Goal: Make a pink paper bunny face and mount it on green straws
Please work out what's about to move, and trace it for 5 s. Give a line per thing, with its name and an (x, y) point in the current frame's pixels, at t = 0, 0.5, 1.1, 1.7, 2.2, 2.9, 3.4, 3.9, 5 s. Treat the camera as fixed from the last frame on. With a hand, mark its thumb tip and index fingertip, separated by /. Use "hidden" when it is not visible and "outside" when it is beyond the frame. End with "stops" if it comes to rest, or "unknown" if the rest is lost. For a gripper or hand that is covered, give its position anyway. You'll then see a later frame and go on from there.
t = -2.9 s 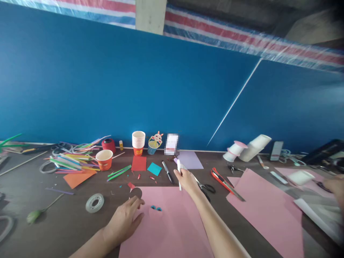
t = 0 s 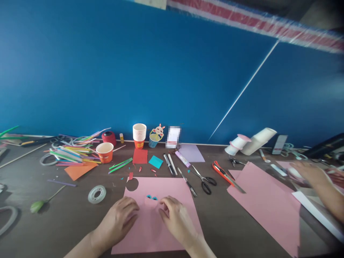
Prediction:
pink paper circle with blue eyes: (152, 201) (152, 201) (154, 203) (154, 202) (149, 192) (147, 191) (147, 196) (150, 187) (146, 192)
left hand: (135, 213)/(140, 212) (126, 202)/(129, 201) (150, 211)/(155, 199) (151, 208)/(157, 199) (146, 189)/(147, 191) (143, 193)/(148, 192) (140, 198)/(149, 191) (140, 212)/(146, 202) (134, 217)/(141, 209)
right hand: (166, 210)/(161, 206) (164, 200)/(164, 191) (165, 202)/(167, 193) (166, 201)/(167, 193) (161, 195)/(162, 188) (154, 191)/(155, 185) (150, 192)/(152, 196) (160, 182)/(159, 181) (154, 171)/(156, 172)

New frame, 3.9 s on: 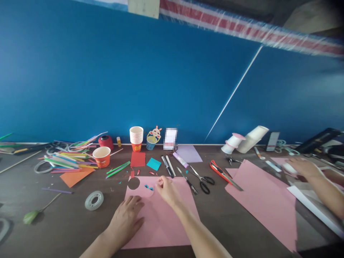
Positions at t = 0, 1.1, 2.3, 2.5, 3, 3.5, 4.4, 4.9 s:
small red paper piece: (152, 173) (151, 173) (147, 186) (148, 186) (144, 180) (139, 163) (143, 180) (143, 179)
purple and white glue stick: (182, 161) (182, 161) (182, 161) (182, 161) (180, 159) (150, 189) (172, 178) (160, 178)
purple glue stick cap: (176, 155) (176, 155) (176, 155) (176, 155) (176, 155) (141, 183) (135, 201) (133, 197)
left hand: (139, 216)/(145, 206) (133, 222)/(140, 212) (147, 184)/(150, 185) (146, 185)/(150, 185) (143, 181)/(144, 179) (139, 166)/(140, 163) (143, 179)/(143, 178) (143, 180)/(146, 177)
right hand: (159, 184)/(158, 183) (153, 173)/(155, 174) (154, 187)/(151, 188) (165, 180)/(162, 178) (181, 161)/(183, 158) (148, 192)/(147, 189) (166, 177)/(166, 167) (157, 176)/(156, 173)

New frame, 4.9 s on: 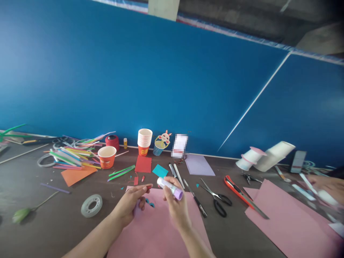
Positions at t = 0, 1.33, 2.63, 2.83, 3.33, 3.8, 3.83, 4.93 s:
small red paper piece: (149, 186) (150, 190) (150, 194) stops
purple and white glue stick: (170, 188) (169, 191) (161, 197) (161, 197) (165, 195) (164, 192) (165, 191) (169, 190)
purple glue stick cap: (136, 208) (135, 211) (138, 215) stops
left hand: (149, 187)/(152, 185) (149, 189)/(151, 191) (151, 193)/(154, 190) (151, 194)/(155, 190) (152, 193)/(154, 191) stops
right hand: (166, 185)/(164, 181) (165, 190)/(163, 180) (157, 197)/(157, 194) (157, 196)/(157, 193) (161, 193)/(161, 191) (159, 191)/(160, 190) (160, 190)/(161, 190) (164, 189)/(164, 188)

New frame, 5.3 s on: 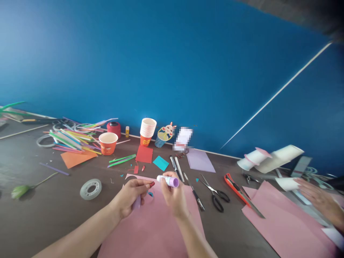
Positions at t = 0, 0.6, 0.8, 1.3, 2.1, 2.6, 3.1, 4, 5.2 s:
pink paper circle with blue eyes: (149, 197) (149, 197) (149, 197) (149, 197) (149, 197) (153, 188) (156, 179) (157, 188) (154, 191)
small red paper piece: (152, 184) (150, 184) (151, 184) (152, 183) (138, 166) (139, 167) (143, 170) (148, 183) (148, 181)
purple and white glue stick: (168, 181) (168, 188) (166, 181) (172, 181) (158, 189) (150, 190) (172, 177) (170, 180) (176, 173)
purple glue stick cap: (137, 202) (136, 203) (136, 202) (136, 203) (130, 185) (130, 186) (132, 190) hidden hidden
left hand: (153, 185)/(154, 184) (152, 184)/(154, 183) (153, 185)/(154, 184) (152, 184)/(153, 184) (138, 169)/(138, 166) (139, 170)/(139, 167) (143, 173)/(144, 169) (148, 183)/(152, 183) (147, 181)/(150, 178)
right hand: (163, 180)/(164, 180) (162, 183)/(162, 181) (161, 180)/(162, 180) (165, 179)/(165, 179) (153, 197)/(150, 186) (154, 202)/(144, 190) (164, 180)/(170, 171) (165, 184)/(166, 171) (173, 175)/(172, 171)

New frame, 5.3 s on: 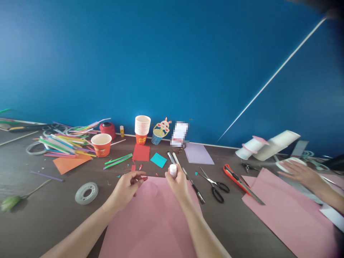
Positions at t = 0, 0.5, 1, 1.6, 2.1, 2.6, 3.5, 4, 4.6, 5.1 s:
small red paper piece: (145, 178) (145, 183) (144, 184) (143, 181) (141, 187) (141, 188) (142, 186) (145, 184) (148, 185) (144, 180)
purple and white glue stick: (173, 171) (154, 193) (155, 195) (155, 196) (151, 200) (151, 200) (152, 198) (158, 187) (158, 189) (158, 182)
left hand: (144, 179)/(146, 175) (140, 180)/(147, 184) (141, 182)/(147, 186) (141, 180)/(144, 182) (141, 183)/(143, 188) (141, 184)/(143, 186) (137, 185)/(143, 183) (144, 185)/(147, 177) (141, 184)/(148, 185) (139, 179)/(145, 180)
right hand: (168, 173)/(169, 173) (151, 199)/(154, 191) (157, 197)/(152, 193) (155, 200)/(152, 193) (153, 203)/(149, 197) (153, 203)/(149, 197) (153, 200)/(150, 196) (151, 189)/(151, 186) (153, 188)/(152, 187) (157, 186)/(155, 175)

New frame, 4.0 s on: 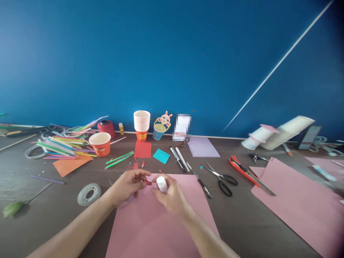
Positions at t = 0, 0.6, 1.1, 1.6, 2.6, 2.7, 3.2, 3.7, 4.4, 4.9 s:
small red paper piece: (148, 183) (151, 184) (147, 178) (146, 175) (147, 183) (149, 187) stops
purple and white glue stick: (162, 185) (163, 188) (162, 180) (163, 177) (168, 175) (168, 175) (164, 179) (164, 177) (162, 180) (166, 176)
left hand: (147, 183)/(150, 175) (144, 183)/(151, 183) (141, 178)/(148, 178) (141, 178)/(147, 175) (143, 183)/(148, 185) (145, 186)/(150, 188) (147, 188)/(151, 182) (147, 190)/(151, 187) (147, 189)/(152, 182) (146, 188)/(152, 178)
right hand: (155, 187)/(155, 184) (157, 186)/(155, 186) (161, 184)/(158, 173) (162, 182)/(162, 174) (169, 171)/(165, 171) (170, 170)/(165, 172) (165, 173)/(162, 179) (167, 172)/(163, 177) (163, 174)/(160, 179) (169, 172)/(164, 175)

